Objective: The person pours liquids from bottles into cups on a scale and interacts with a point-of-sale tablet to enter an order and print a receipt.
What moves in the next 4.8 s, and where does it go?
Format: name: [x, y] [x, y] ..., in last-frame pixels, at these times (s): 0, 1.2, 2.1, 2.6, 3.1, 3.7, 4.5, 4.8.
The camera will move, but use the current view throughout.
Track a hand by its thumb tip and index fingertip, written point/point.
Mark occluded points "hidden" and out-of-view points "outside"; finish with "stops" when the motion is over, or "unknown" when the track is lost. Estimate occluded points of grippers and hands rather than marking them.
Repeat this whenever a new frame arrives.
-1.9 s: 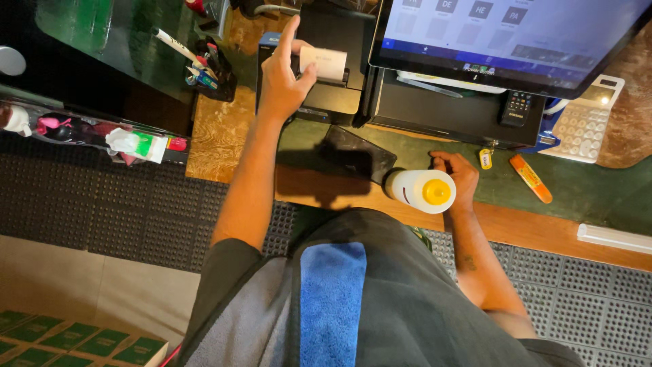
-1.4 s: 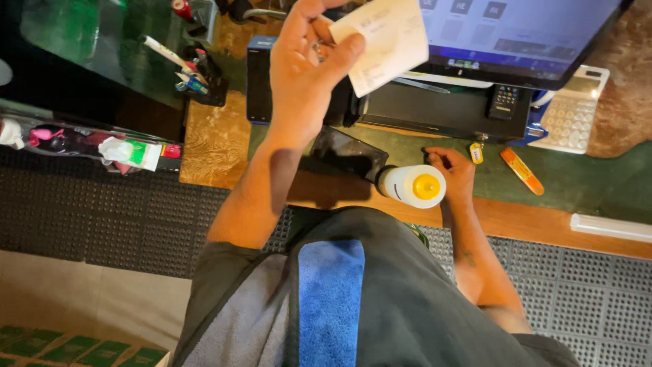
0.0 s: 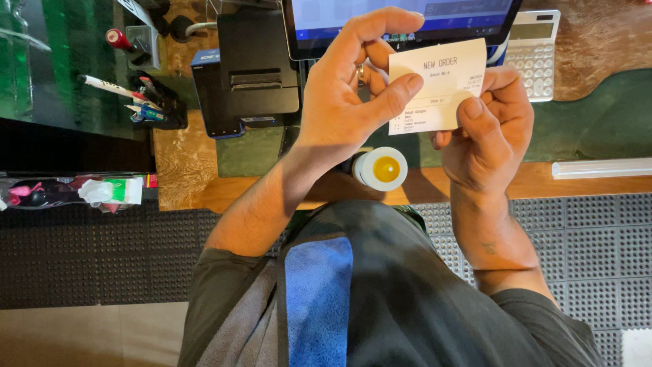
white paper order receipt: [437, 87] [464, 145] [481, 162] [481, 162] [481, 162] hidden hidden hidden
squeeze bottle with yellow nozzle: [378, 168] [378, 168] [418, 235] outside outside outside outside outside
left hand: [414, 84]/[408, 35] [353, 119]/[358, 102] [414, 258]/[428, 212] [538, 330]/[557, 300] outside outside outside outside
right hand: [474, 99]/[474, 95] [480, 151]/[482, 152] [403, 236]/[411, 196] outside/[584, 342] outside outside outside outside

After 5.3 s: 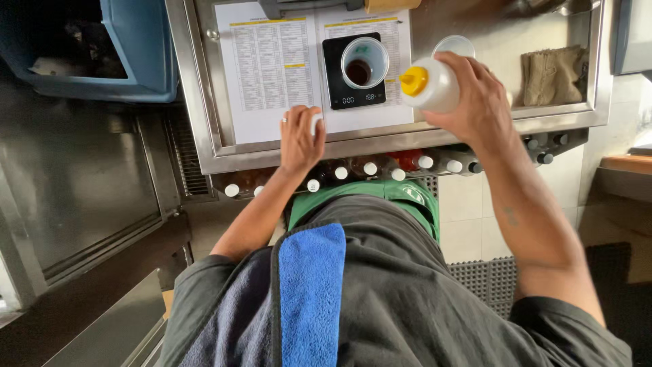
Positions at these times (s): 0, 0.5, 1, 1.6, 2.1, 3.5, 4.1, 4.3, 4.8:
squeeze bottle with yellow nozzle: [448, 88] [450, 50] [452, 1] [459, 15] [450, 23] [440, 22] [464, 8] [465, 7] [450, 23]
left hand: [321, 119]/[318, 109] [291, 109]/[288, 101] stops

